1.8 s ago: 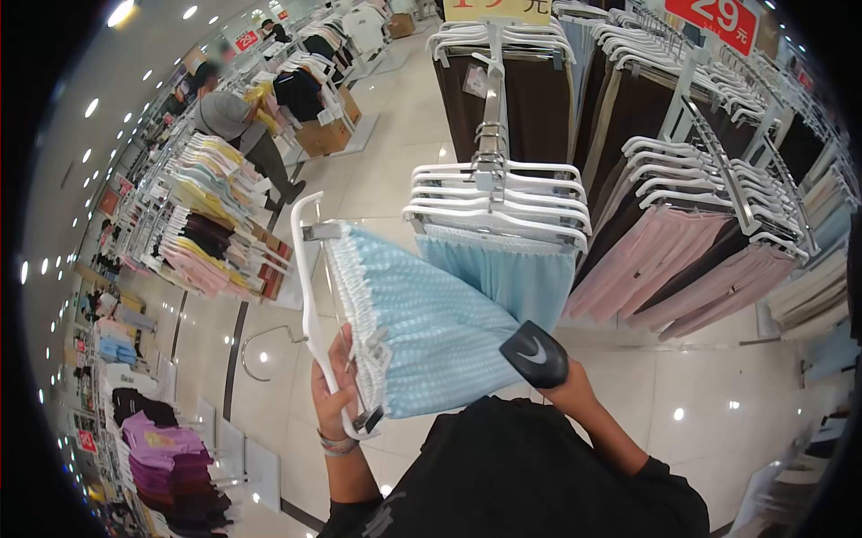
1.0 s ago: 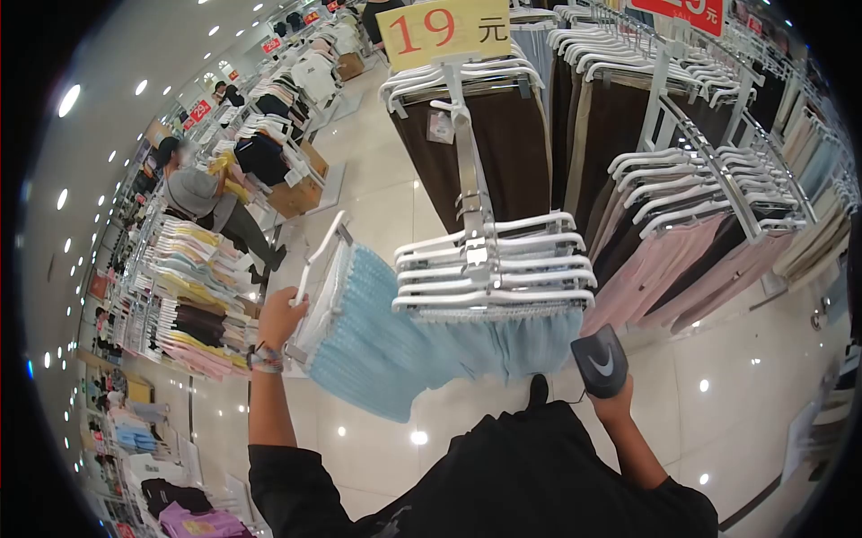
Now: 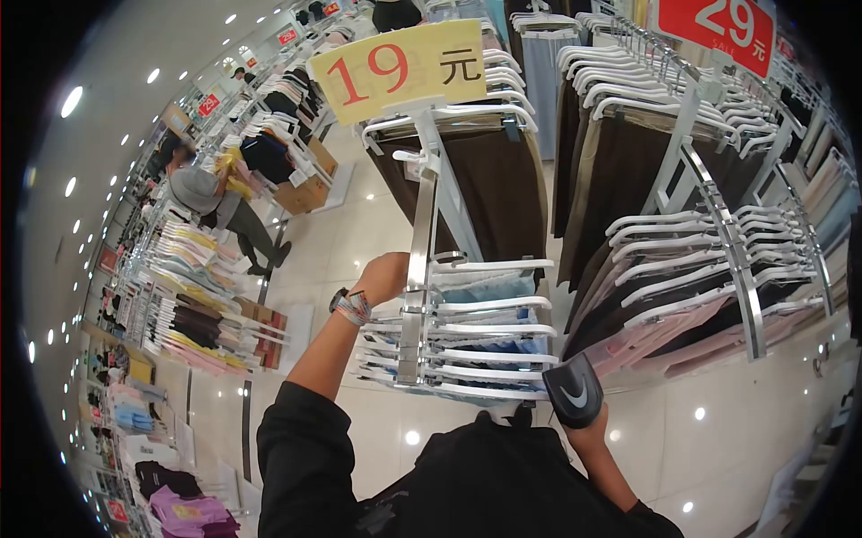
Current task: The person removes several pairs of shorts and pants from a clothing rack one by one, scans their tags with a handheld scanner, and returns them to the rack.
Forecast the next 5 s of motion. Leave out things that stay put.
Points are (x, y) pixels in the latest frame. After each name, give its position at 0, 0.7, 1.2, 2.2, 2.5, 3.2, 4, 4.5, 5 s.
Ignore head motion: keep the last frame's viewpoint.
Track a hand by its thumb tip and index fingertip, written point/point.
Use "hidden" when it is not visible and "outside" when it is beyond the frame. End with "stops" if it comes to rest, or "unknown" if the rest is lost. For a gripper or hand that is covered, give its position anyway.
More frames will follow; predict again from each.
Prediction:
black handheld barcode scanner: (574, 391) (561, 419) (550, 447) (617, 396) (599, 421) (579, 496) (696, 493) (701, 508) (731, 480)
light blue shorts on hanger: (474, 282) (455, 289) (455, 289) hidden hidden hidden hidden hidden hidden
bunch of light blue shorts on hangers: (465, 350) (465, 350) (488, 350) (483, 279) (486, 280) (491, 306) stops
pink drawstring shorts on hanger: (653, 336) (653, 336) (653, 336) (653, 336) (653, 336) (653, 336) (653, 336) (653, 336) (670, 325)
left hand: (402, 278)/(408, 267) (389, 310)/(392, 289) (445, 385)/(419, 322) (450, 260)/(431, 223) (451, 254)/(433, 225) (452, 253)/(433, 221) (525, 373)/(521, 363) (697, 338)/(708, 328) (694, 307)/(705, 292)
right hand: (555, 412)/(567, 385) (532, 429)/(561, 404) (515, 454)/(544, 436) (591, 413)/(614, 396) (566, 439)/(588, 423) (548, 499)/(571, 493) (675, 505)/(688, 496) (684, 512)/(690, 513) (711, 484)/(719, 481)

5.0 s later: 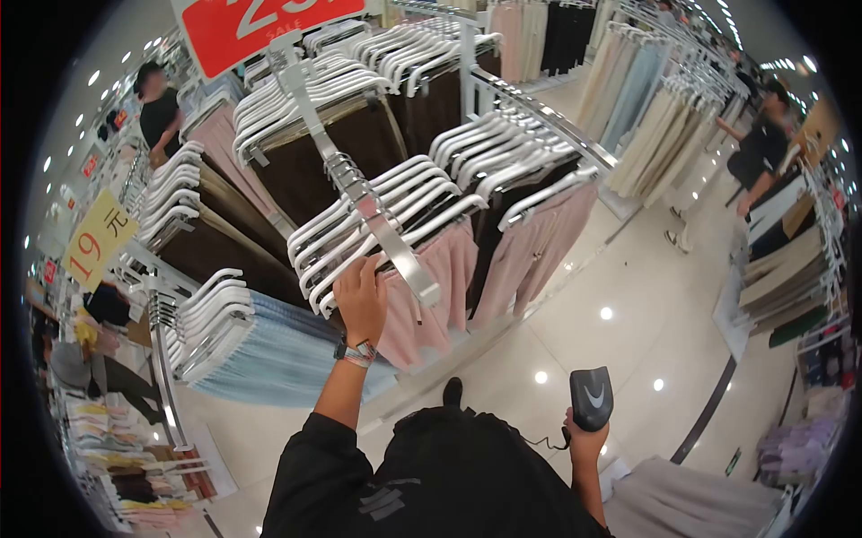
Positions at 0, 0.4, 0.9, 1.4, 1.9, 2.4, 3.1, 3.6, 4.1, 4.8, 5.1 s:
black handheld barcode scanner: (591, 398) (571, 330) (584, 288) (609, 278) (609, 273) (565, 361) (449, 514) (457, 495) (512, 400) (501, 340) (463, 355)
pink drawstring shorts on hanger: (428, 289) (455, 283) (446, 287) (444, 302) (475, 359) (434, 443) (387, 474) (391, 463) (410, 429) (361, 424) (322, 417)
left hand: (379, 276)/(376, 258) (392, 274)/(384, 262) (387, 280)/(382, 277) (435, 288)/(425, 289) (460, 361)/(459, 373) (322, 462)/(310, 446) (296, 514)/(291, 494) (311, 483)/(311, 462) (335, 437)/(337, 425) (277, 441)/(278, 462) (227, 412)/(226, 421)
right hand: (563, 415)/(576, 406) (550, 347)/(559, 342) (567, 307)/(574, 301) (599, 296)/(603, 290) (600, 295)/(602, 288) (555, 388)/(557, 372) (470, 533)/(441, 507) (481, 514)/(460, 490) (534, 424)/(510, 398) (506, 370)/(505, 356) (457, 386)/(462, 378)

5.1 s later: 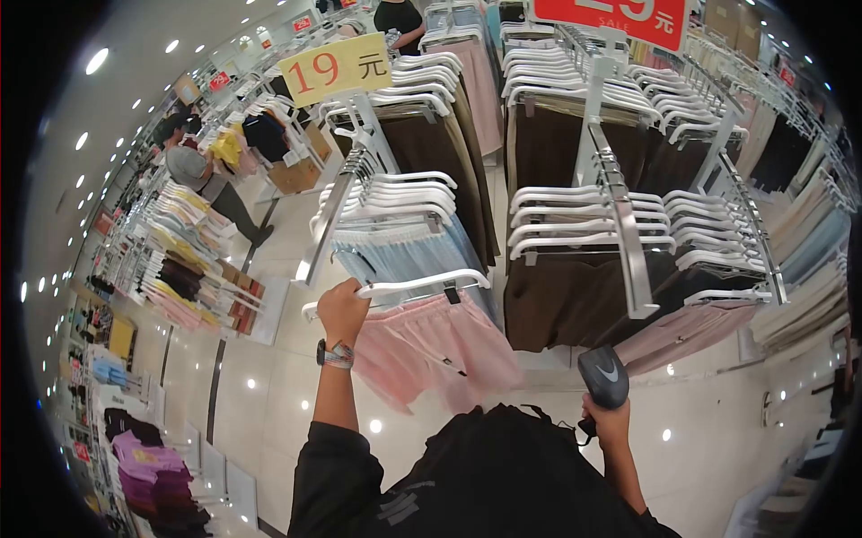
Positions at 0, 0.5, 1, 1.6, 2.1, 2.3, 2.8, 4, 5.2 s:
black handheld barcode scanner: (603, 377) (543, 374) (553, 383) (612, 367) (664, 372) (670, 374) (677, 370) (616, 398) (421, 499)
pink drawstring shorts on hanger: (431, 347) (400, 311) (400, 294) (393, 301) stops
brown shorts on hanger: (572, 296) (572, 296) (572, 296) (572, 296) (589, 288) (589, 288) (601, 294) (487, 404) (380, 450)
left hand: (366, 287)/(358, 293) (348, 254)/(341, 256) (347, 260)/(339, 244) (481, 291)/(483, 283) (589, 257)/(590, 240) (607, 251)/(592, 247) (628, 252)/(614, 244) (420, 360)/(412, 339) (310, 431)/(334, 422)
right hand: (581, 398)/(588, 394) (518, 392)/(528, 389) (526, 400)/(537, 397) (596, 387)/(605, 383) (649, 392)/(654, 387) (654, 392)/(659, 388) (662, 388)/(666, 387) (592, 414)/(596, 414) (428, 520)/(435, 500)

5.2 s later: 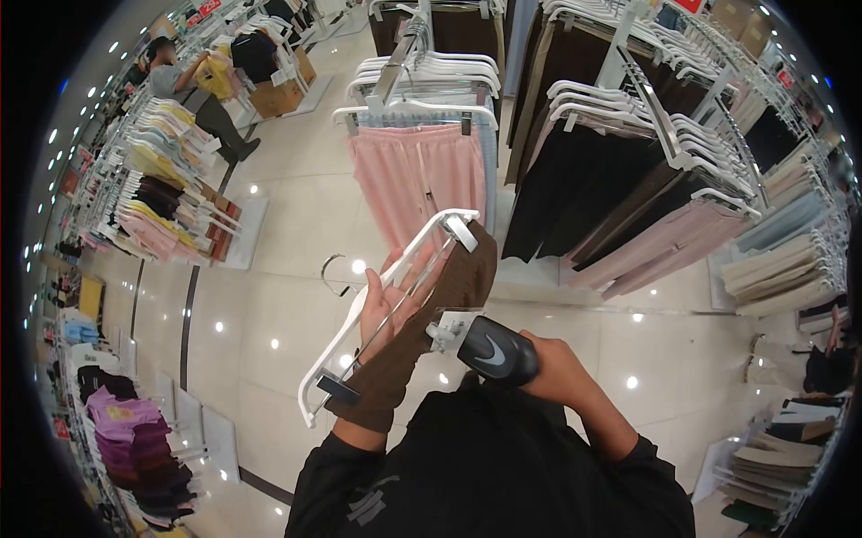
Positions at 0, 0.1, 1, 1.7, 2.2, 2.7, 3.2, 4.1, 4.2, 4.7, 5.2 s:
black handheld barcode scanner: (497, 351) (497, 352) (586, 261) (573, 241) (544, 247) (570, 265) (646, 298) (689, 338) (689, 334) (711, 281) (716, 272)
brown shorts on hanger: (420, 320) (421, 323) (438, 235) (425, 185) (431, 168) (435, 172) (427, 184) stops
black shorts on hanger: (572, 186) (572, 186) (572, 186) (572, 186) (572, 186) (572, 186) (572, 186) (594, 182) (594, 182) (611, 184) (606, 236)
left hand: (369, 269)/(402, 253) (367, 271)/(403, 253) (416, 180)/(405, 188) (390, 127)/(384, 120) (415, 124)/(402, 103) (410, 128)/(394, 106) (455, 155)/(437, 132) (609, 127)/(613, 115) (610, 127)/(612, 119) (625, 121)/(621, 119) (648, 176)/(645, 169)
right hand: (508, 377)/(513, 350) (509, 378)/(510, 346) (582, 288)/(586, 269) (559, 259)/(568, 257) (526, 263)/(536, 264) (553, 281)/(564, 281) (634, 313)/(640, 312) (675, 345)/(678, 347) (676, 340)/(678, 342) (699, 287)/(701, 291) (705, 278)/(707, 282)

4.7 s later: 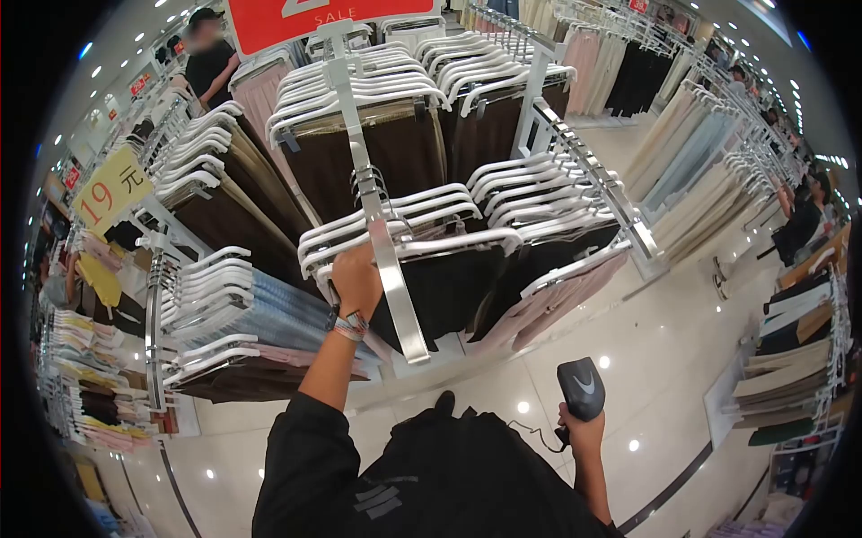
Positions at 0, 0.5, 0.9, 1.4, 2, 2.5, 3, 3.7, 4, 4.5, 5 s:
black handheld barcode scanner: (580, 387) (591, 361) (581, 357) (530, 434) outside outside outside (423, 532) (429, 500) (428, 428) (379, 426)
black shorts on hanger: (438, 286) (457, 351) (464, 393) (442, 452) (422, 535) outside outside outside outside (297, 480) (201, 428)
left hand: (384, 255)/(379, 255) (434, 323)/(423, 322) (431, 382)/(400, 366) (357, 471)/(354, 428) outside/(344, 522) outside outside outside/(270, 518) outside/(275, 512) (219, 437)/(218, 440) (187, 382)/(184, 377)
right hand: (561, 405)/(567, 406) (575, 379)/(580, 380) (579, 384)/(580, 371) (549, 447)/(529, 420) outside/(461, 535) outside outside outside/(431, 524) (451, 508)/(430, 492) (439, 452)/(430, 427) (379, 454)/(382, 430)

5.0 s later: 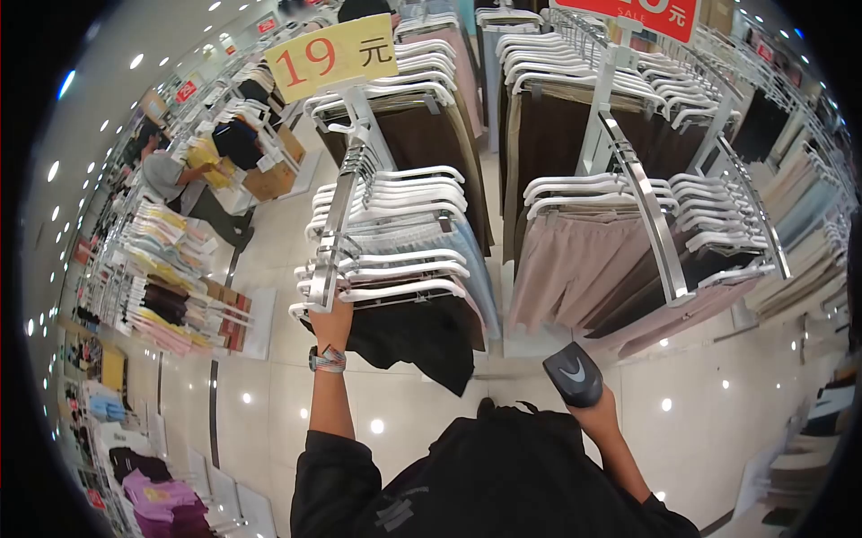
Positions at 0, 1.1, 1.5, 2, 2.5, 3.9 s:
black handheld barcode scanner: (574, 374) (629, 390) (677, 398) (697, 409) (712, 376) (715, 337)
black shorts on hanger: (404, 336) (514, 326) (662, 342) stops
dusty pink pants on hanger: (576, 269) (576, 269) (576, 269) (576, 269) (588, 258) (575, 389)
left hand: (343, 291)/(342, 285) (362, 281)/(335, 266) (496, 308)/(477, 284) (585, 212)/(587, 192) (600, 206)/(601, 201) (638, 357)/(624, 353)
right hand: (565, 403)/(574, 379) (621, 412)/(629, 393) (671, 419)/(676, 402) (686, 424)/(692, 416) (698, 389)/(705, 385) (717, 359)/(715, 342)

